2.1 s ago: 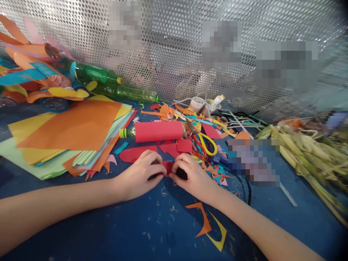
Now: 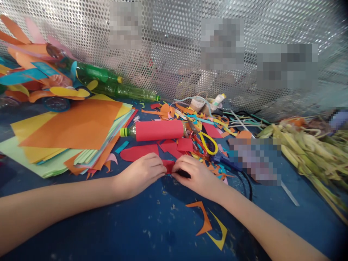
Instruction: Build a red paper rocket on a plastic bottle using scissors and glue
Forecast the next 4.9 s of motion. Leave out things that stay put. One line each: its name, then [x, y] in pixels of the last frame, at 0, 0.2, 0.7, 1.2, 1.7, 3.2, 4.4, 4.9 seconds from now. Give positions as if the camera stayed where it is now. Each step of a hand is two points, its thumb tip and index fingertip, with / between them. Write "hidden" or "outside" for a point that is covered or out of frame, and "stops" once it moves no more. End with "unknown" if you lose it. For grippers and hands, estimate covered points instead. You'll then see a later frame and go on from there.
left hand: [166, 173]/[167, 176] [166, 173]/[167, 176] [167, 172]/[169, 175] [166, 172]/[167, 174] [166, 172]/[168, 174] [165, 170]/[170, 172] [164, 167]/[168, 167] [163, 167]/[166, 168]
right hand: [175, 174]/[172, 175] [176, 174]/[173, 175] [176, 173]/[173, 175] [175, 173]/[172, 174] [175, 174]/[173, 174] [176, 170]/[174, 171] [176, 169]/[172, 169] [176, 169]/[172, 167]

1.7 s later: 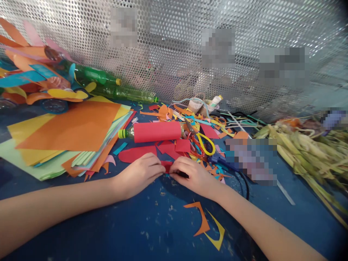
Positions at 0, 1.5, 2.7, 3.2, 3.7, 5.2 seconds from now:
left hand: [163, 173]/[165, 175] [162, 171]/[167, 173] [161, 168]/[166, 168] [161, 168]/[164, 169] [161, 166]/[166, 166] [161, 167]/[165, 169]
right hand: [172, 175]/[170, 175] [173, 171]/[171, 172] [173, 170]/[170, 170] [174, 170]/[169, 168] [174, 169]/[169, 168] [172, 169]/[171, 170]

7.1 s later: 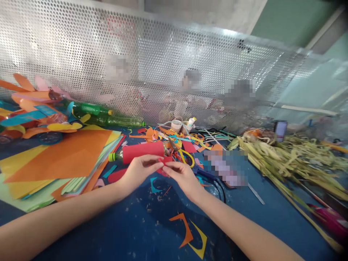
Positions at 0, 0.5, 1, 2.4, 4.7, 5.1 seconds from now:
blue hot glue gun: [203, 174] [203, 174] [203, 174] [202, 157] [186, 179] [186, 179]
left hand: [162, 164]/[163, 160] [165, 164]/[166, 164] [163, 163]/[164, 163] [167, 171]/[170, 170] [165, 166]/[166, 164] [165, 168]/[167, 167]
right hand: [163, 168]/[159, 167] [165, 168]/[160, 169] [170, 162]/[168, 164] [213, 168]/[205, 160] [177, 181]/[176, 184] [178, 181]/[177, 183]

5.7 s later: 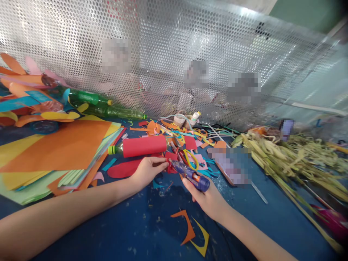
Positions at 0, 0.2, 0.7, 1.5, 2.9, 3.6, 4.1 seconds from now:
small red paper piece (thin roll): [167, 160] [166, 158] [164, 155] [165, 156] [178, 178] stops
blue hot glue gun: [191, 176] [190, 176] [189, 177] [205, 157] [199, 162] stops
left hand: [169, 164]/[170, 163] [167, 161]/[169, 159] [166, 159]/[167, 156] [167, 159]/[168, 158] [178, 180]/[177, 176] [177, 183]/[178, 182] [174, 179]/[177, 179]
right hand: [183, 180]/[181, 180] [183, 181]/[184, 184] [183, 182]/[185, 188] [199, 160]/[201, 159] [183, 183]/[183, 183] [184, 184]/[180, 182] [187, 181]/[184, 180]

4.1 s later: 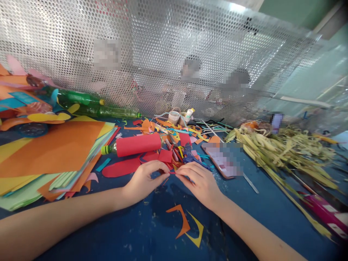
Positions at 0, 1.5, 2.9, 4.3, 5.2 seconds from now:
small red paper piece (thin roll): [172, 173] [178, 168] hidden hidden hidden
small red paper piece (rectangle): [165, 156] [165, 156] [161, 169] [157, 187] [159, 185]
left hand: [167, 174]/[170, 174] [176, 202]/[175, 199] [173, 213]/[161, 207] [155, 196]/[158, 192] [153, 194]/[159, 196]
right hand: [180, 176]/[176, 175] [181, 168]/[178, 168] [169, 176]/[162, 172] [165, 197]/[164, 196] [166, 193]/[166, 191]

